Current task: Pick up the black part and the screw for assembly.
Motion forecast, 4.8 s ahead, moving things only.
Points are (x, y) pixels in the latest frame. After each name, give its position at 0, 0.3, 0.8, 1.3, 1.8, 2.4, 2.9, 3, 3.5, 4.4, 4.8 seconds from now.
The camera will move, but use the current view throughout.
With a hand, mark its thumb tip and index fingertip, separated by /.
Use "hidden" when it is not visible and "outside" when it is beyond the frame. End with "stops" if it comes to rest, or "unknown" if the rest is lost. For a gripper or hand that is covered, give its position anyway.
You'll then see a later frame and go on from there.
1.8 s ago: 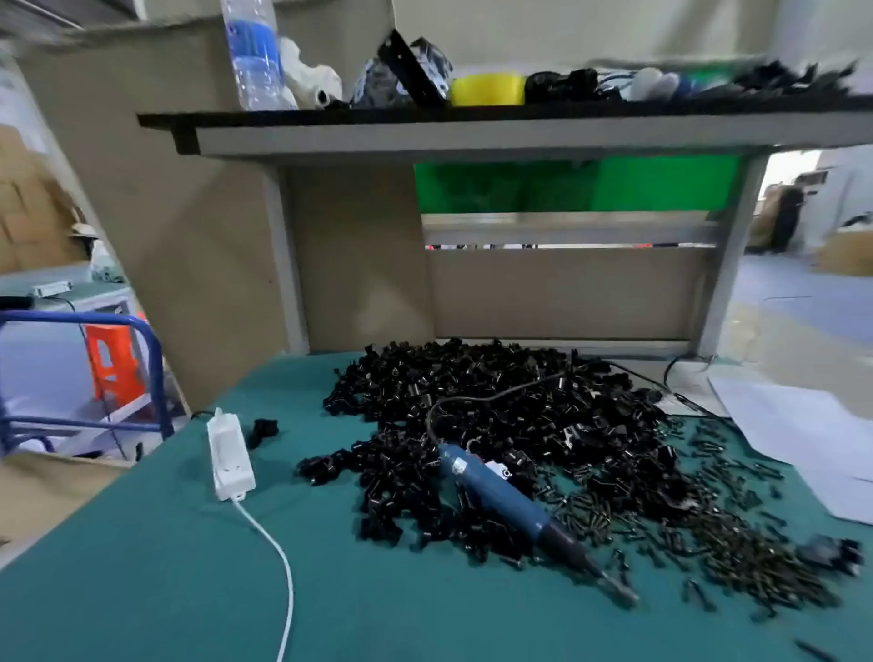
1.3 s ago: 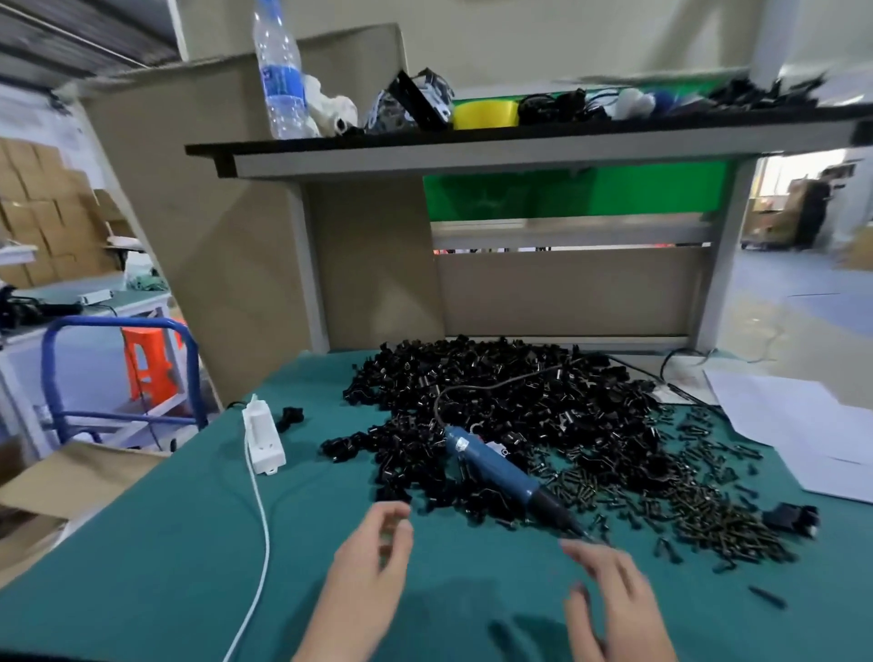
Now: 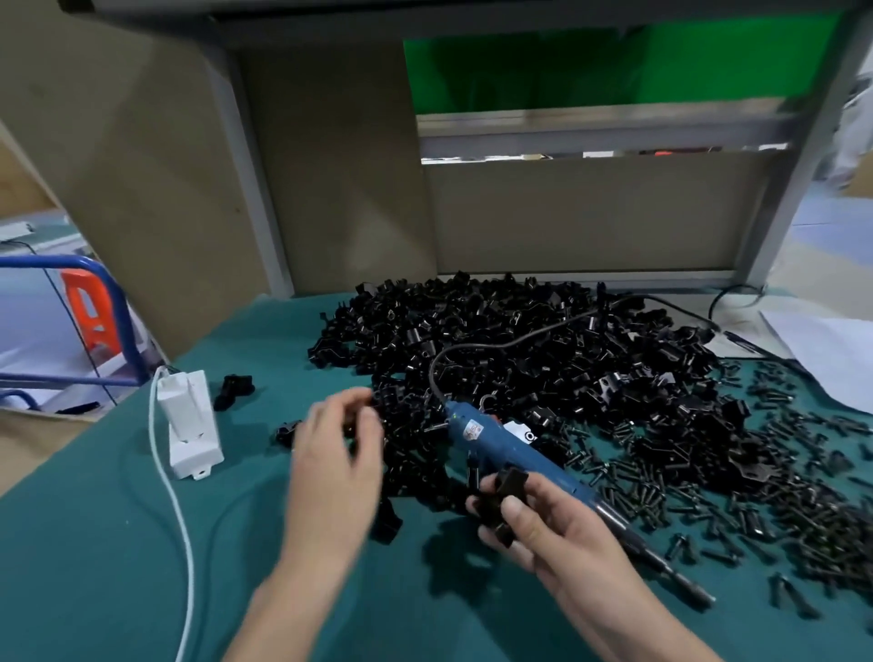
black metal clamp bracket: (502, 502) (512, 503) (559, 460) (544, 454) (553, 456) (556, 465) (544, 479) (549, 474) (550, 465) (751, 454) (753, 456)
small black clamp half: hidden (373, 395) (432, 405) (513, 447) (528, 446) (537, 461) (529, 473) (535, 473) (538, 462) hidden hidden
left hand: (370, 409)/(377, 392) (386, 390)/(375, 382) (441, 409)/(440, 401) (518, 464)/(512, 445) (528, 464)/(525, 431) (542, 488)/(542, 443) (525, 471)/(548, 456) (532, 466)/(541, 459) (543, 491)/(534, 439) (663, 487)/(643, 485) (650, 496)/(652, 499)
right hand: (489, 508)/(479, 485) (510, 500)/(493, 488) (559, 478)/(552, 450) (552, 465)/(545, 432) (568, 459)/(552, 418) (560, 467)/(543, 428) (530, 479)/(526, 442) (537, 479)/(529, 441) (552, 468)/(533, 435) (779, 440)/(745, 425) (774, 438)/(745, 420)

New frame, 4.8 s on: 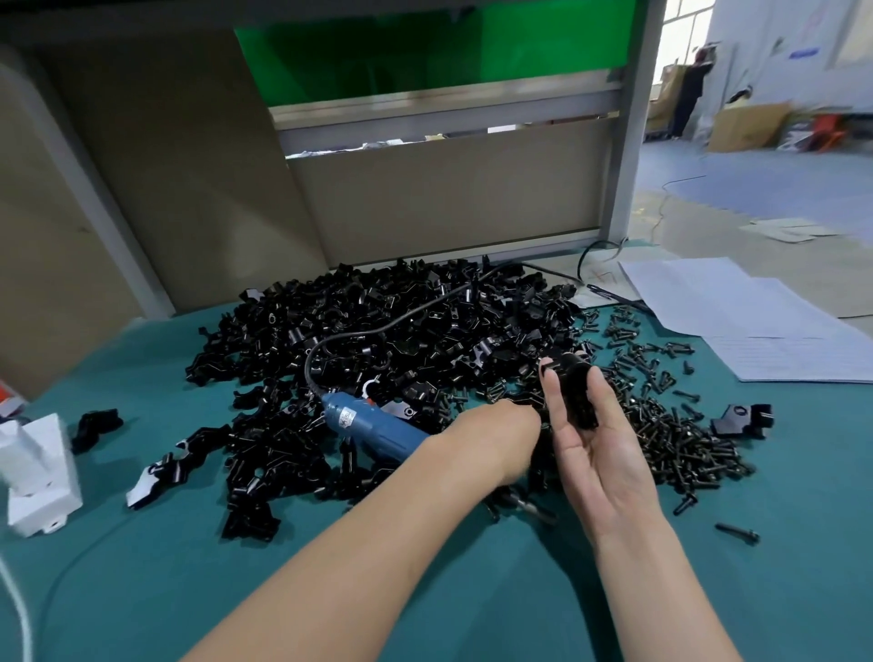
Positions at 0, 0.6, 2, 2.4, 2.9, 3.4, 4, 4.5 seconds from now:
black metal clamp bracket: (574, 388) (570, 389) (420, 456) (422, 452) (422, 453) (419, 451) (421, 455) (595, 386)
dark metal screw: hidden (512, 445) (382, 440) (386, 438) (384, 434) (382, 437) (393, 441) hidden
left hand: (511, 441)/(513, 443) (507, 445)/(499, 443) (382, 433)/(385, 428) (394, 441)/(390, 440) (384, 433)/(383, 424) (373, 432)/(386, 440) (390, 443)/(392, 444) (527, 416)/(535, 406)
right hand: (586, 369)/(567, 358) (577, 367)/(561, 361) (399, 462)/(387, 434) (402, 459)/(390, 430) (401, 458)/(389, 429) (405, 459)/(391, 431) (402, 460)/(390, 431) (611, 361)/(586, 354)

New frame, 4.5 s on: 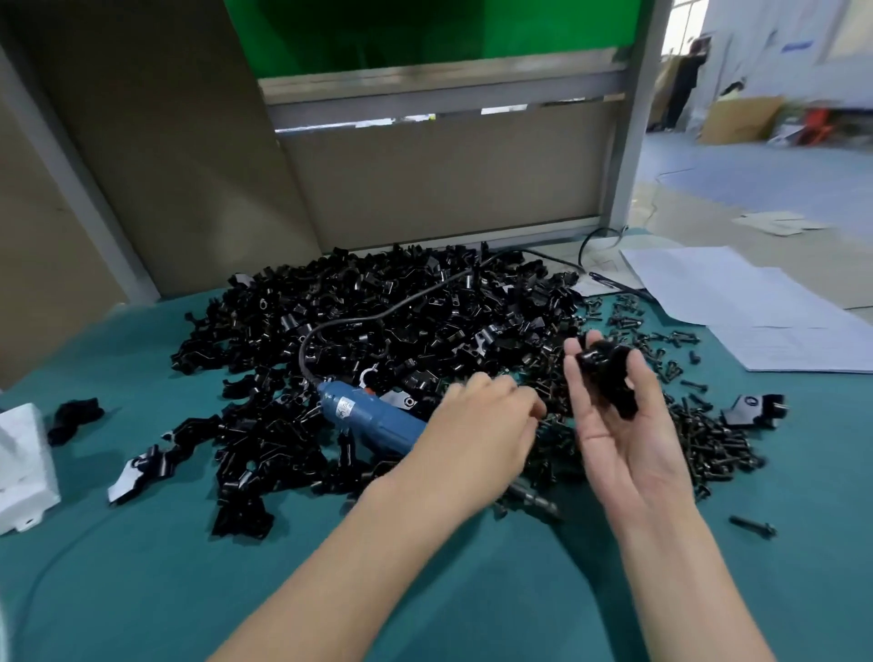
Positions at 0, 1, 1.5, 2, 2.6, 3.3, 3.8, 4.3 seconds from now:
black metal clamp bracket: (608, 375) (622, 383) (640, 383) (469, 402) (435, 430) stops
dark metal screw: hidden hidden (586, 442) (402, 430) (415, 443) (417, 445) (418, 442) (419, 449)
left hand: (536, 407)/(544, 396) (563, 442)/(556, 445) (584, 437)/(570, 432) (395, 438)/(416, 417) (423, 444)/(416, 439) (420, 453)/(425, 437) (422, 449)/(422, 432) (416, 460)/(422, 449)
right hand: (626, 349)/(598, 341) (641, 355)/(623, 344) (663, 354)/(645, 339) (476, 383)/(460, 360) (428, 408)/(420, 387) (436, 407)/(424, 384) (437, 412)/(424, 387) (420, 422)/(417, 395)

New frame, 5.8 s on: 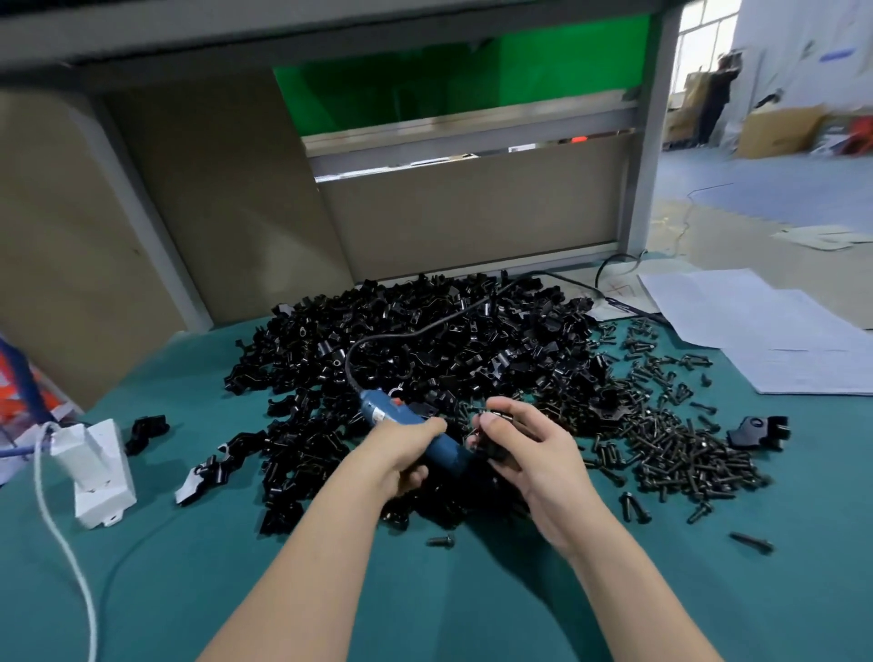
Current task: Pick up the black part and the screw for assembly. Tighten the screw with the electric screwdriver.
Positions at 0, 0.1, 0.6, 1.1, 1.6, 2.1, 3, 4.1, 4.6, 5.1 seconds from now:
blue electric screwdriver: (439, 448) (439, 441) (359, 401) (261, 300) (369, 351) (390, 352) (371, 355) stops
black metal clamp bracket: (491, 437) (503, 423) (516, 418) (499, 418) (498, 405) (497, 401) (505, 404) (505, 408) (504, 411) (506, 404)
left hand: (441, 418)/(431, 435) (435, 417)/(429, 426) (357, 356)/(362, 361) (248, 247)/(249, 248) (339, 289)/(370, 307) (411, 328)/(400, 313) (368, 309)/(363, 321) (377, 317)/(370, 330) (381, 319)/(373, 333) (380, 327)/(373, 338)
right hand: (475, 417)/(479, 401) (498, 404)/(497, 389) (512, 402)/(509, 385) (497, 398)/(495, 382) (495, 391)/(491, 375) (497, 387)/(489, 371) (503, 388)/(496, 374) (505, 390)/(500, 378) (504, 392)/(497, 380) (496, 391)/(494, 373)

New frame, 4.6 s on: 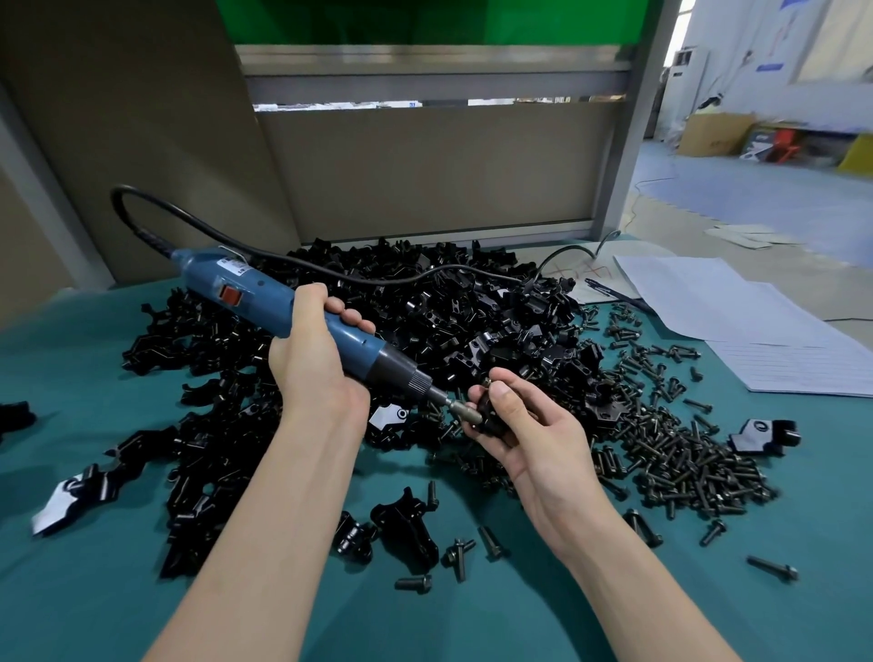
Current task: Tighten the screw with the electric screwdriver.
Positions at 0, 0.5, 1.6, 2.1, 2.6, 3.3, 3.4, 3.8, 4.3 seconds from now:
blue electric screwdriver: (331, 340) (331, 340) (288, 372) (302, 370) (309, 367) (314, 367) (314, 367) (320, 382) (318, 380)
left hand: (341, 290)/(330, 307) (339, 300)/(330, 314) (276, 330)/(274, 343) (295, 329)/(289, 340) (302, 325)/(299, 337) (307, 327)/(304, 340) (308, 327)/(307, 339) (313, 350)/(308, 358) (314, 346)/(309, 355)
right hand: (499, 390)/(486, 373) (492, 390)/(485, 366) (451, 414)/(451, 389) (447, 416)/(450, 391) (454, 416)/(455, 390) (455, 411)/(460, 391) (457, 412)/(458, 391) (447, 424)/(456, 391) (444, 426)/(452, 388)

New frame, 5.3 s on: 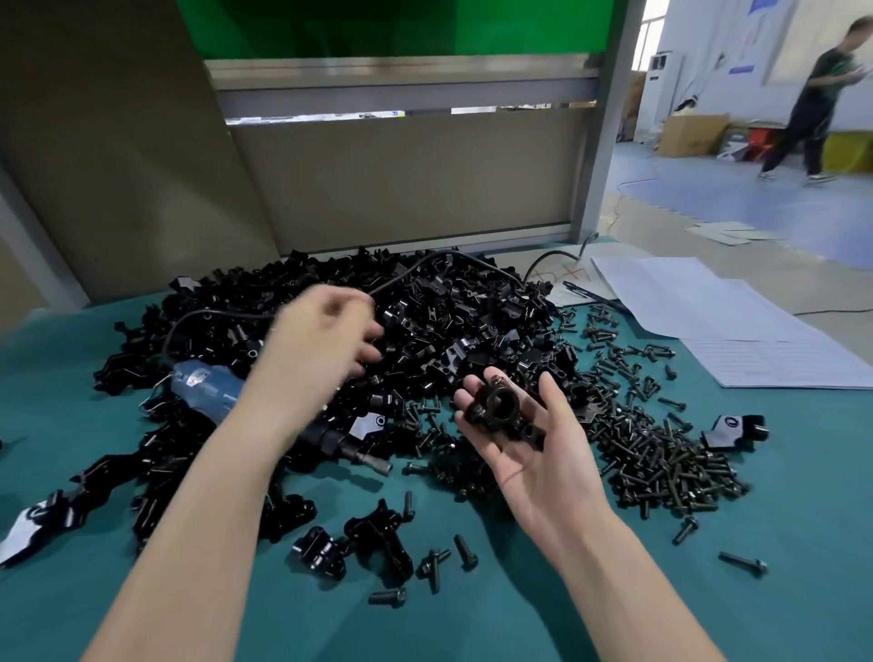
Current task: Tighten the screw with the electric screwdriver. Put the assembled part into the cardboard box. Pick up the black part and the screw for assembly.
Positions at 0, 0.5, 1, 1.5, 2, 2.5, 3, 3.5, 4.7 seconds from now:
black metal clamp bracket: (501, 408) (512, 413) (676, 529) outside hidden hidden hidden hidden hidden
black metal clamp bracket: (381, 541) (381, 541) (381, 541) (381, 541) (381, 541) (450, 530) (429, 475) (532, 427) (474, 440)
small black clamp half: (321, 553) (321, 553) (321, 553) (321, 553) (321, 553) (360, 539) (398, 526) (436, 513) (426, 533)
left hand: (366, 303)/(377, 299) (516, 403)/(504, 377) (699, 520)/(657, 501) outside (593, 581)/(554, 520) (471, 543)/(443, 461) (450, 501)/(426, 406) (454, 499)/(451, 457) (170, 491)/(138, 492)
right hand: (539, 377)/(484, 380) (547, 360)/(500, 355) (658, 421)/(631, 451) outside (678, 545)/(667, 477) (502, 463)/(521, 411) (422, 463)/(412, 424) (521, 407)/(505, 390) (464, 423)/(456, 396)

